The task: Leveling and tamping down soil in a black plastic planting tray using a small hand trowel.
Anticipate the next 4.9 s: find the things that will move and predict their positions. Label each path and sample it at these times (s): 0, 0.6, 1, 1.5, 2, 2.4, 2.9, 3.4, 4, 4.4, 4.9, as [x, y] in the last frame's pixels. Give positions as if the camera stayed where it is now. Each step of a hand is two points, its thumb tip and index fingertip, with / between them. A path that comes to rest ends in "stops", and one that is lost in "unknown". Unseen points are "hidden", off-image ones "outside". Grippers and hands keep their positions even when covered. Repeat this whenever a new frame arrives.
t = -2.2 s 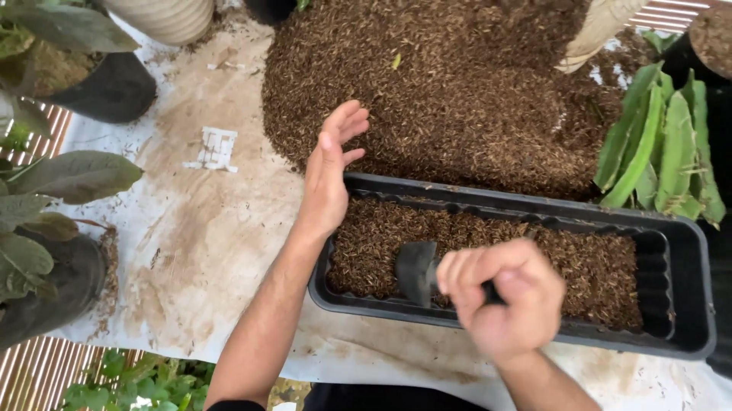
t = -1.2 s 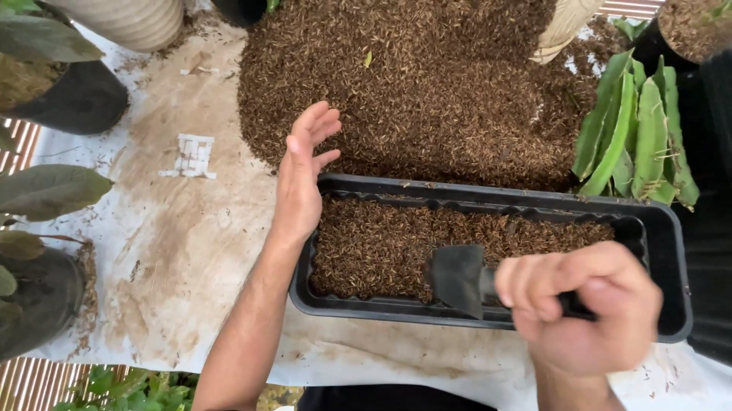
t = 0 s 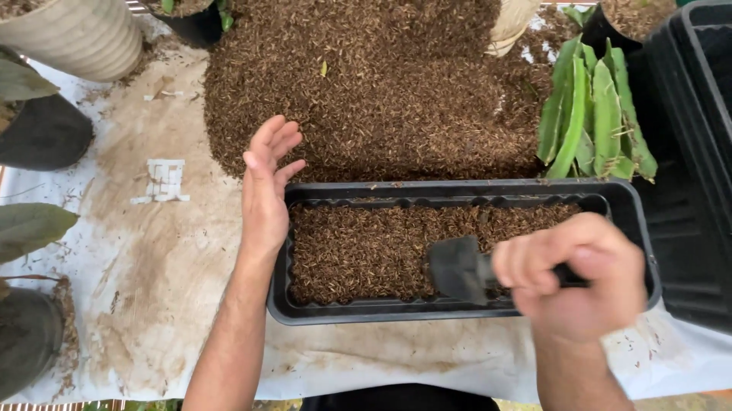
small black hand trowel: [478, 271] [476, 262] [492, 264] [547, 267] [536, 262] [519, 260] [483, 241] [325, 238] [348, 233] [380, 227] [367, 235]
right hand: [567, 256]/[548, 270] [545, 254]/[530, 264] [561, 263]/[547, 270] [659, 270]/[649, 282] [630, 254]/[609, 271] [595, 255]/[583, 262] [632, 233]/[597, 271] [367, 226]/[354, 236] [401, 216]/[384, 227] [459, 207]/[439, 215] [409, 224]/[389, 244]

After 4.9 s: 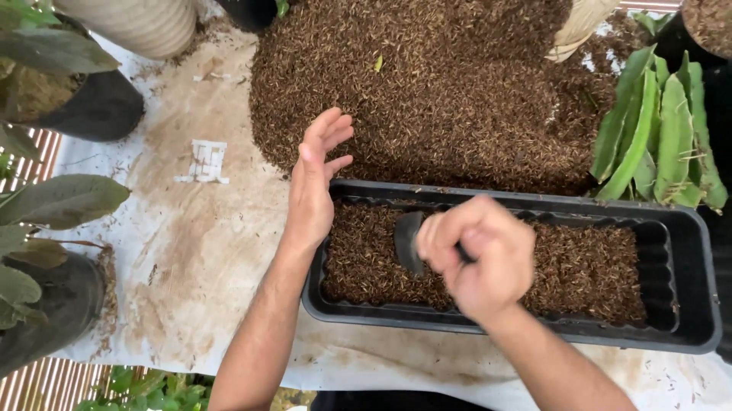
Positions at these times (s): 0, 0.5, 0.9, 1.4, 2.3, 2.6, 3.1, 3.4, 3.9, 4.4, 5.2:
small black hand trowel: [416, 242] [440, 240] [497, 244] [467, 241] [543, 248] [506, 246] [574, 253] [532, 250] [559, 251] [609, 256] [606, 257]
left hand: [298, 148]/[338, 115] [305, 149]/[336, 110] [308, 153]/[336, 113] [307, 150]/[338, 111] [310, 151]/[337, 112] [308, 150]/[336, 113] [314, 151]/[340, 113] [315, 149]/[339, 112] [313, 151]/[339, 114] [315, 152]/[339, 114] [319, 155]/[342, 116]
right hand: [462, 236]/[439, 253] [500, 232]/[481, 241] [602, 232]/[587, 239] [526, 229]/[512, 234] [639, 249]/[630, 260] [569, 243]/[558, 248] [680, 260]/[670, 266] [589, 260]/[583, 266] [630, 254]/[619, 264] outside/[730, 272] [701, 264]/[688, 272]

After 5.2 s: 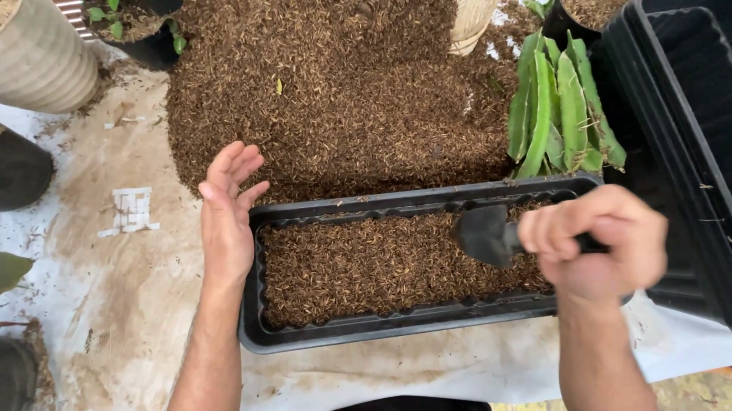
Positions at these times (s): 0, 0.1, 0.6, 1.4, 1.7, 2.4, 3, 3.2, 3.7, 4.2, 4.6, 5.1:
small black hand trowel: [506, 236] [495, 238] [501, 232] [455, 238] [470, 243] [435, 245] [414, 248] [384, 245] [374, 249] [341, 255] [322, 253] [307, 259]
right hand: [582, 228]/[569, 239] [562, 231]/[557, 241] [580, 237]/[573, 248] [514, 245]/[509, 255] [548, 256]/[540, 265] [526, 255]/[510, 262] [495, 252]/[482, 259] [440, 242]/[426, 263] [455, 255]/[436, 270] [388, 254]/[373, 275] [372, 246]/[362, 264] [371, 249]/[349, 274]

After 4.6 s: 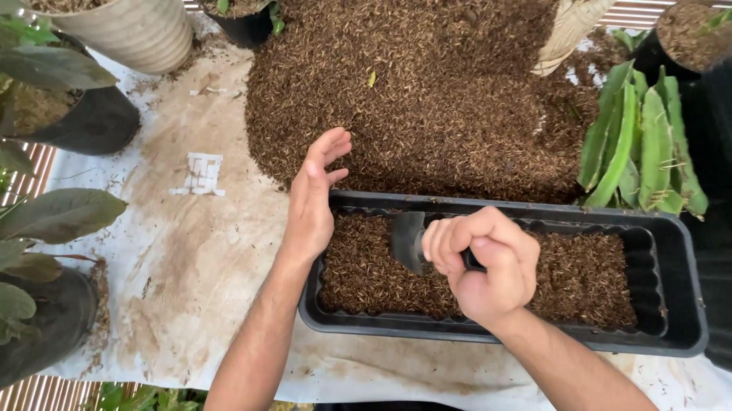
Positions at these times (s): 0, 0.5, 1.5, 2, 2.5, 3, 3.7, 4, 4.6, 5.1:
small black hand trowel: [417, 243] [414, 246] [375, 235] [348, 233] [352, 247] [361, 271] [365, 306] [359, 297] [383, 299] [409, 295]
right hand: [471, 244]/[456, 260] [481, 246]/[457, 266] [418, 211]/[402, 234] [385, 207]/[369, 227] [402, 219]/[381, 236] [430, 233]/[411, 246] [430, 278]/[410, 297] [408, 270]/[394, 286] [441, 279]/[425, 292] [477, 284]/[462, 300]

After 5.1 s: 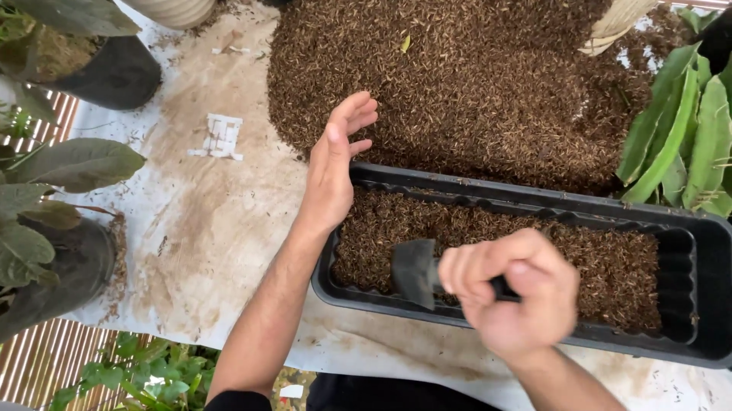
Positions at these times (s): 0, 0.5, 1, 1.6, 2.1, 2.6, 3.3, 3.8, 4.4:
small black hand trowel: [430, 273] [478, 280] [495, 278] [511, 286] [504, 279] [539, 286] [563, 292] [609, 300] [572, 295]
right hand: [504, 268]/[487, 282] [602, 279]/[574, 284] [605, 263]/[588, 271] [605, 274]/[579, 282] [579, 275]/[568, 283] [621, 294]/[606, 309] [650, 304]/[637, 311] [731, 313]/[702, 321] [601, 306]/[611, 307]

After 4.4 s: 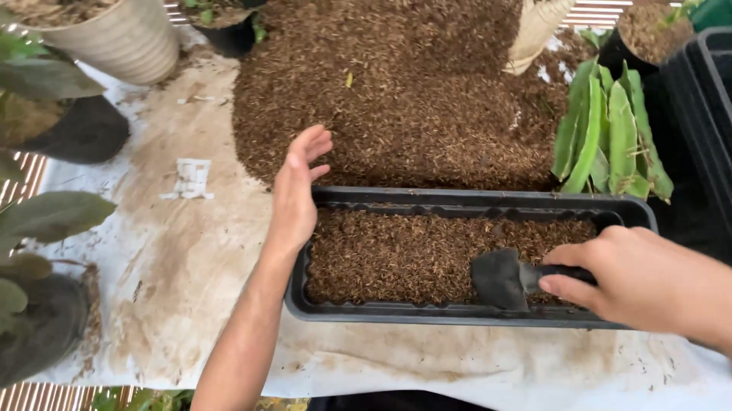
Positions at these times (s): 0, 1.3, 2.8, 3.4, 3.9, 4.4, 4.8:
small black hand trowel: [524, 279] [390, 238] [439, 241] [387, 237] [430, 240] [389, 258] [400, 260]
right hand: [548, 284]/[557, 284] [411, 256]/[379, 234] [460, 253]/[428, 233] [403, 247]/[383, 235] [450, 253]/[421, 232] [411, 271]/[380, 251] [420, 273]/[391, 254]

